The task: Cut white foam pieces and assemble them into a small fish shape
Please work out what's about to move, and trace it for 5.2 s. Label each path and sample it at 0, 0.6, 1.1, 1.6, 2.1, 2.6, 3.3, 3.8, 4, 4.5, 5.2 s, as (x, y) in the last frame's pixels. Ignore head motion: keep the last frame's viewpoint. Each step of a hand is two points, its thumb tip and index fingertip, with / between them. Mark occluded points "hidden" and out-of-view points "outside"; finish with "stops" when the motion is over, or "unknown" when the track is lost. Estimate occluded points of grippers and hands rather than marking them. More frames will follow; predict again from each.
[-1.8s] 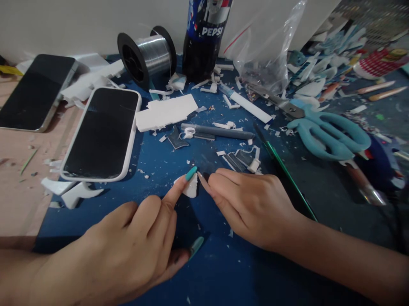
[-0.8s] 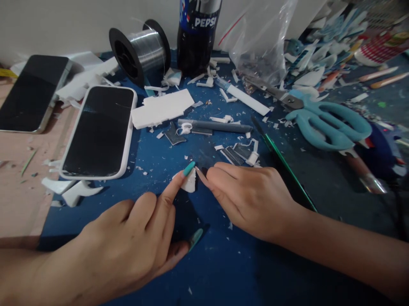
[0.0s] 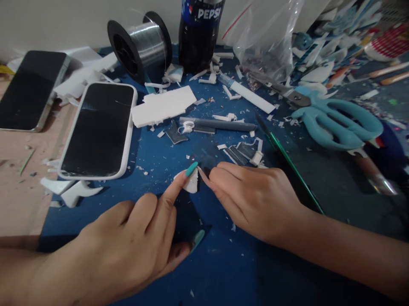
left hand: (185, 231)/(171, 197) (180, 220)/(164, 214) (173, 218)/(157, 225) (176, 217)/(164, 220) (176, 223)/(163, 226) (183, 224)/(168, 219) (171, 207)/(170, 207) (171, 219)/(177, 206) (174, 221)/(178, 202) (175, 219)/(177, 201) (182, 228)/(191, 171)
right hand: (214, 178)/(226, 195) (212, 178)/(223, 193) (212, 176)/(222, 192) (211, 177)/(223, 194) (212, 176)/(223, 193) (210, 178)/(220, 193) (209, 178)/(218, 191) (209, 178)/(215, 189) (207, 179)/(216, 190) (208, 178)/(215, 189) (211, 177)/(218, 191)

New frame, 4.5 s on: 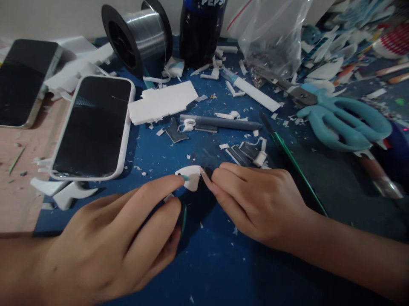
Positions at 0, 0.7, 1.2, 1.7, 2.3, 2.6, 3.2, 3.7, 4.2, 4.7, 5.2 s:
left hand: (175, 223)/(177, 203) (183, 232)/(193, 172) (194, 230)/(186, 171) (193, 236)/(188, 170) (190, 232)/(185, 171) (187, 233)/(185, 172) (185, 234)/(191, 168) (187, 227)/(185, 171) (183, 225)/(187, 172) (183, 227)/(188, 171) (187, 230)/(189, 170)
right hand: (210, 180)/(217, 191) (213, 179)/(220, 193) (212, 180)/(224, 197) (212, 180)/(222, 194) (211, 182)/(220, 194) (211, 181)/(219, 193) (211, 182)/(219, 194) (211, 181)/(219, 193) (215, 183)/(221, 195) stops

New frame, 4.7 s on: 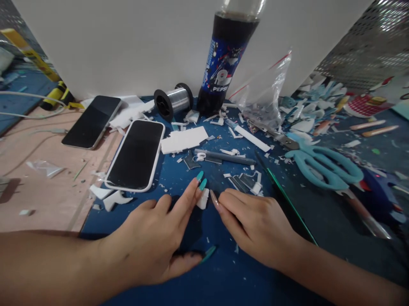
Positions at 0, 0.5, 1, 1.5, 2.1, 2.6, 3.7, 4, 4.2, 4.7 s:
left hand: (191, 242)/(198, 193) (195, 245)/(199, 192) (194, 243)/(198, 191) (194, 241)/(198, 191) (187, 237)/(200, 192) (178, 230)/(204, 196) (180, 227)/(209, 199) (180, 226)/(210, 199) (181, 228)/(208, 196) (190, 235)/(198, 193)
right hand: (220, 200)/(225, 216) (220, 200)/(226, 217) (219, 200)/(225, 216) (218, 200)/(225, 216) (218, 203)/(222, 215) (218, 209)/(219, 212) (336, 173)/(354, 164) (339, 182)/(359, 179) (358, 186)/(377, 182) (230, 204)/(229, 204)

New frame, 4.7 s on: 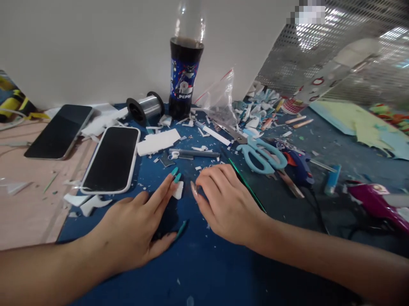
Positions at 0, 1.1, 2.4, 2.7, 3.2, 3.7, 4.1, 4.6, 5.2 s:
white foam fish head piece: (178, 190) (178, 190) (176, 189) (174, 190) (171, 194) stops
left hand: (168, 221)/(174, 186) (168, 218)/(171, 187) (169, 212)/(174, 183) (167, 203)/(171, 183) (163, 194)/(169, 188) (165, 194)/(167, 180) (168, 194)/(168, 179) (167, 192)/(167, 180) (169, 195)/(167, 182)
right hand: (197, 188)/(197, 189) (189, 182)/(195, 192) (191, 179)/(196, 192) (197, 178)/(196, 187) (193, 188)/(190, 194) (189, 188)/(194, 204) stops

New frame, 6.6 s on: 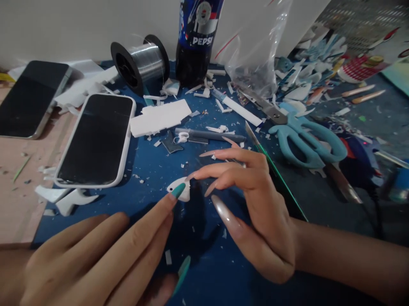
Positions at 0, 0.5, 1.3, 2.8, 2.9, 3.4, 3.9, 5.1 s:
gray ridged foam piece: hidden hidden hidden (235, 161) (235, 161) (241, 157) (252, 160) (251, 159)
left hand: (159, 260)/(172, 219) (162, 244)/(170, 212) (170, 253)/(174, 191) (187, 244)/(180, 183) stops
right hand: (224, 210)/(214, 196) (224, 204)/(210, 193) (224, 205)/(207, 174) (180, 273)/(191, 176) (180, 272)/(191, 177) (177, 272)/(190, 178) (175, 275)/(210, 176) (174, 286)/(190, 181)

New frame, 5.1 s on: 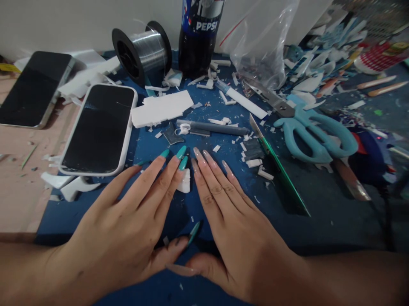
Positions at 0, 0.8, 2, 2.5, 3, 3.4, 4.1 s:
left hand: (186, 230)/(181, 172) (187, 231)/(182, 173) (182, 224)/(182, 172) (173, 212)/(178, 162) (161, 227)/(170, 201) (161, 224)/(174, 203) (159, 231)/(179, 206)

